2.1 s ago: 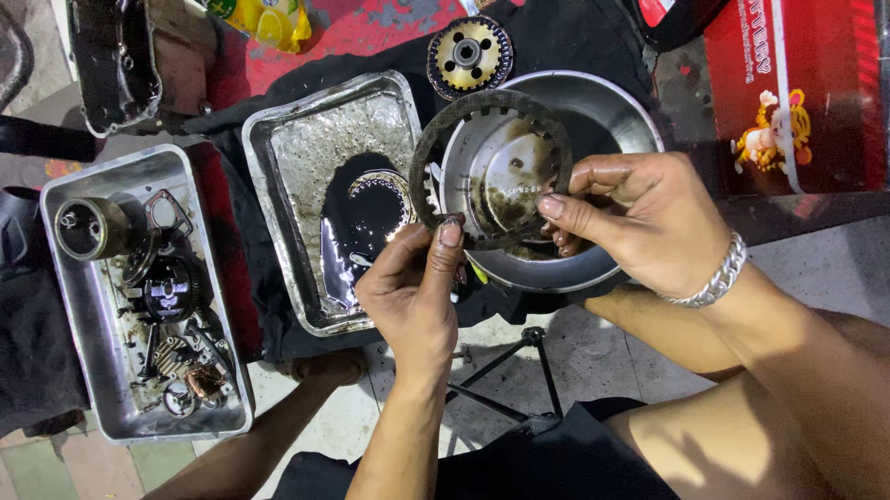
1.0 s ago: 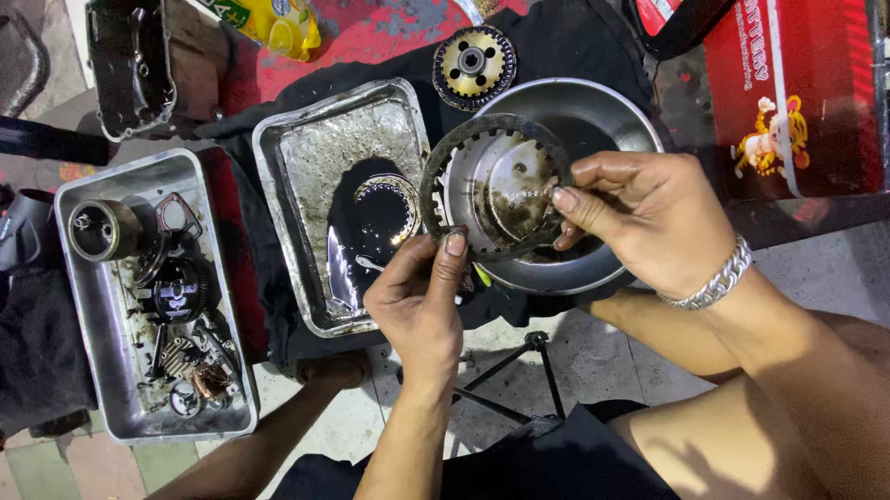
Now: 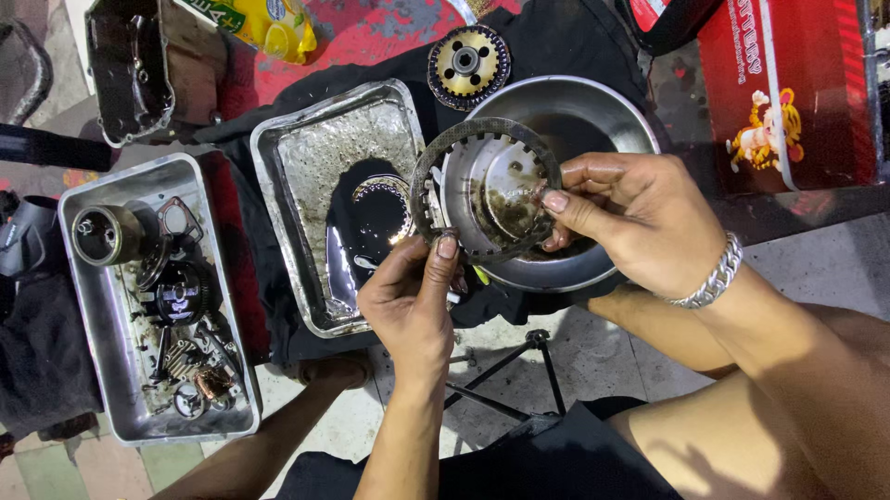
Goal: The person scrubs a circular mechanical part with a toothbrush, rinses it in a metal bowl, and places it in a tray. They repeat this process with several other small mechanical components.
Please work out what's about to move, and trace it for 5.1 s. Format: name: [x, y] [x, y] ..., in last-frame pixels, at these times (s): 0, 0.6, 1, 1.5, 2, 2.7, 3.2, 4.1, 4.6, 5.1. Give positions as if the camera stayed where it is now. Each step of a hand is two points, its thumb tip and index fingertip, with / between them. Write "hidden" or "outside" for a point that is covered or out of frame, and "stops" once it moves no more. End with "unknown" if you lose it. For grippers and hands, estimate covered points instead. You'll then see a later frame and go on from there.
toothed steel clutch ring: [487, 190] [489, 195] [505, 202] [541, 225] [548, 228] [391, 128] [420, 123] [401, 216] [362, 237] [375, 280]
white-grey toothbrush: [370, 265] [370, 265] [370, 265] [370, 265] [370, 265] [370, 265] [370, 265] [370, 265] [381, 323] [348, 307]
left hand: [447, 248]/[442, 241] [454, 251]/[451, 250] [467, 256]/[463, 255] [495, 268]/[484, 265] [501, 267]/[490, 261] [402, 146]/[396, 147] [431, 111]/[419, 109] [385, 195]/[389, 185] [346, 257]/[340, 251] [341, 284]/[346, 283]
right hand: [550, 205]/[540, 202] [552, 195]/[546, 210] [556, 179]/[556, 217] [536, 187]/[557, 180] [539, 186]/[564, 189] [559, 216]/[567, 188] [528, 238]/[536, 204] [456, 271]/[458, 236] [456, 298]/[456, 282] [450, 293]/[433, 261]

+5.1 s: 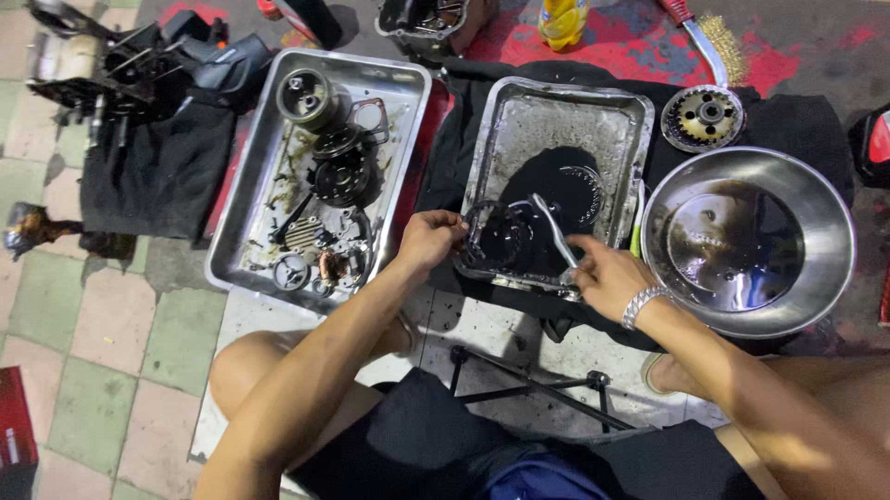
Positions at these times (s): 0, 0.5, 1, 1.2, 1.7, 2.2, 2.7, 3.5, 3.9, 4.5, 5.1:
toothed steel clutch ring: [496, 235] [524, 221] [530, 196] [530, 193] [528, 192] [525, 193] [531, 201] [531, 203] [529, 203] [514, 209] [518, 199]
white-grey toothbrush: [559, 237] [532, 221] [516, 217] [516, 217] [513, 219] [513, 225] [528, 199] [531, 205] [534, 205] [529, 210] [536, 212]
left hand: [465, 223]/[467, 225] [491, 213]/[493, 210] [502, 213]/[505, 210] [502, 213]/[505, 210] [501, 213]/[503, 211] [502, 214]/[502, 213] [506, 220]/[505, 219] [505, 221]/[507, 219] [503, 221]/[505, 219] [494, 217]/[495, 200] [495, 209]/[492, 213]
right hand: [577, 276]/[569, 243] [558, 266]/[541, 227] [531, 268]/[524, 228] [528, 272]/[524, 235] [520, 266]/[518, 228] [523, 266]/[520, 229] [533, 254]/[533, 218] [531, 259]/[529, 221] [532, 259]/[532, 222] [536, 256]/[534, 220] [545, 260]/[544, 220]

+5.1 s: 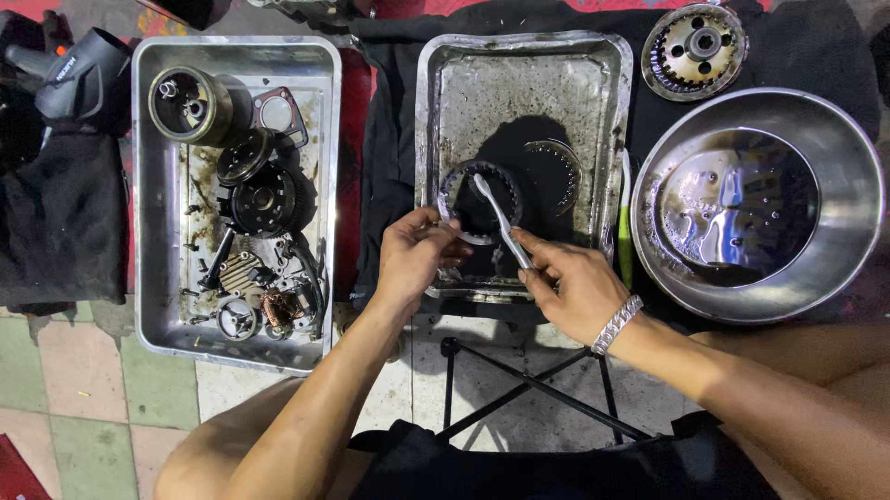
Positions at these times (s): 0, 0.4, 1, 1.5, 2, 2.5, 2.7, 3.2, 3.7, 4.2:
toothed steel clutch ring: [480, 203] [500, 212] [503, 214] [488, 199] [492, 198] [496, 206] [497, 208] [488, 198] [489, 214] [489, 206]
white-grey toothbrush: [505, 226] [494, 250] [492, 253] [489, 238] [489, 243] [494, 223] [503, 221] [509, 211] [506, 211] [491, 236]
left hand: [454, 222]/[452, 225] [466, 227]/[476, 237] [467, 227]/[475, 239] [460, 218]/[465, 230] [460, 219]/[464, 227] [467, 225]/[472, 235] [467, 225]/[469, 238] [459, 220]/[453, 206] [462, 236]/[454, 210] [456, 223]/[448, 196]
right hand: [526, 277]/[516, 226] [516, 293]/[501, 251] [511, 287]/[496, 243] [515, 283]/[502, 246] [517, 289]/[500, 246] [517, 276]/[502, 230] [521, 279]/[504, 236] [531, 263]/[521, 218] [529, 263]/[515, 218] [533, 273]/[504, 229]

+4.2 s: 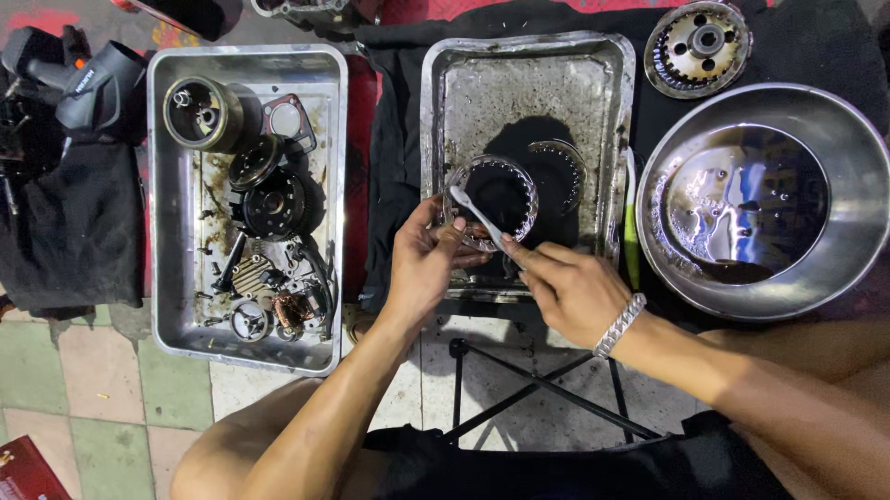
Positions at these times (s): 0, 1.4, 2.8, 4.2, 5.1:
toothed steel clutch ring: [491, 203] [450, 191] [457, 192] [499, 214] [500, 221]
white-grey toothbrush: [494, 232] [509, 219] [483, 258] [513, 220] [500, 238]
left hand: [458, 220]/[451, 193] [427, 210]/[427, 195] [428, 210]/[434, 195] [460, 225]/[462, 207] [457, 224]/[462, 209]
right hand: [536, 268]/[506, 225] [535, 271]/[516, 232] [512, 301]/[491, 259] [548, 265]/[529, 224] [556, 271]/[517, 236]

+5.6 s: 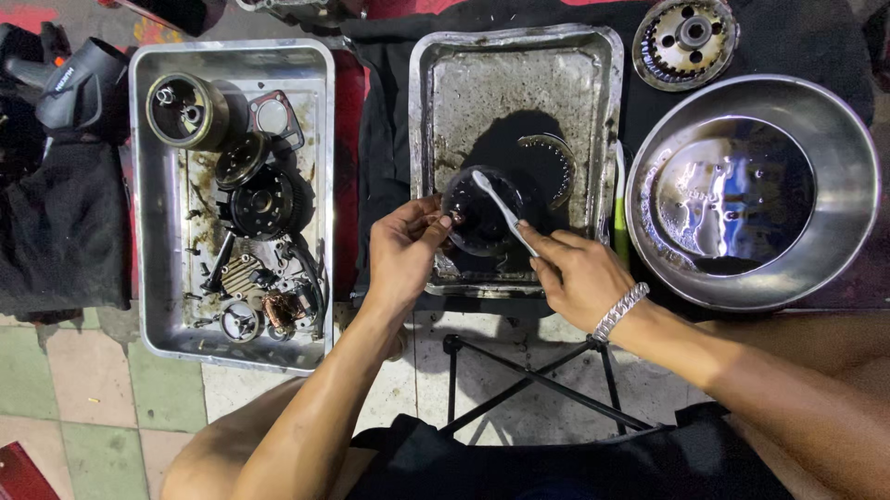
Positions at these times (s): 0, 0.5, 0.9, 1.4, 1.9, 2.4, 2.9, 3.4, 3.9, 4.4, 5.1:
toothed steel clutch ring: [485, 211] [475, 214] [452, 197] [453, 183] [449, 184] [486, 202] [500, 217] [499, 216] [491, 212] [484, 208] [459, 184]
white-grey toothbrush: [510, 218] [521, 212] [519, 216] [504, 244] [499, 248] [494, 249] [500, 231] [498, 249] [520, 212] [533, 209] [506, 248]
left hand: [449, 221]/[452, 203] [435, 217]/[439, 204] [415, 205]/[418, 188] [417, 205]/[419, 193] [432, 218]/[428, 211] [453, 227]/[455, 204] [465, 243]/[471, 221] [464, 241]/[468, 219] [461, 237]/[464, 214] [451, 231]/[449, 205] [431, 219]/[431, 196]
right hand: [537, 265]/[519, 225] [549, 257]/[533, 217] [547, 263]/[529, 222] [535, 290]/[513, 249] [525, 291]/[507, 248] [530, 289]/[507, 247] [533, 274]/[509, 239] [533, 282]/[510, 244] [539, 267]/[524, 224] [559, 254]/[543, 214] [537, 293]/[513, 253]

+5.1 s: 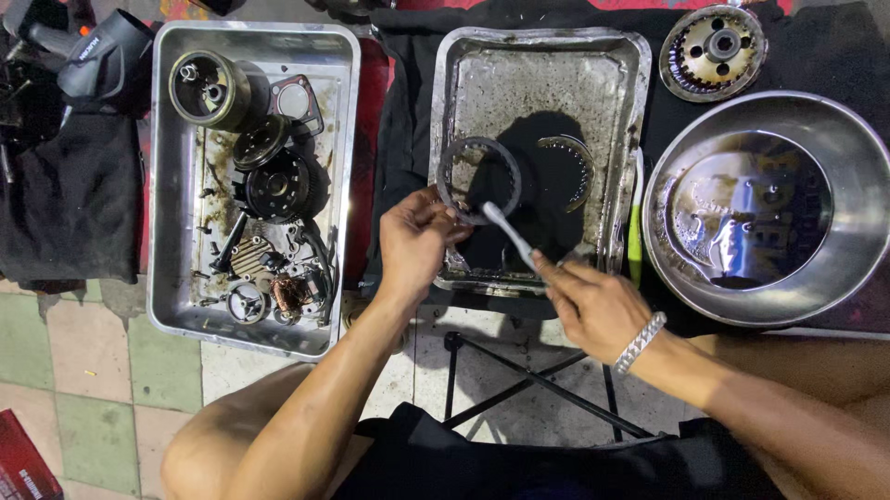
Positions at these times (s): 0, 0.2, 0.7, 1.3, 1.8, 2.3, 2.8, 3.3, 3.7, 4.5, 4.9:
toothed steel clutch ring: [478, 181] [493, 190] [500, 200] [487, 190] [506, 207] [465, 170] [544, 143] [565, 145] [694, 181] [731, 202] [788, 210]
white-grey toothbrush: [523, 247] [505, 253] [542, 208] [505, 261] [540, 214] [525, 262] [525, 262] [507, 261] hidden hidden hidden
left hand: [449, 213]/[449, 191] [464, 217]/[466, 196] [467, 226]/[467, 200] [457, 218]/[454, 199] [473, 231]/[477, 210] [439, 202]/[434, 177] [476, 198]/[485, 173] [522, 164]/[526, 139] [663, 175]/[667, 161] [730, 248]/[717, 246] [755, 233]/[774, 203]
right hand: [551, 295]/[529, 252] [539, 297]/[516, 258] [568, 256]/[552, 217] [541, 305]/[518, 266] [566, 258]/[549, 220] [560, 300]/[536, 256] [557, 302]/[536, 267] [541, 312]/[521, 273] [517, 309]/[500, 288] [486, 309]/[473, 293] [482, 299]/[475, 287]

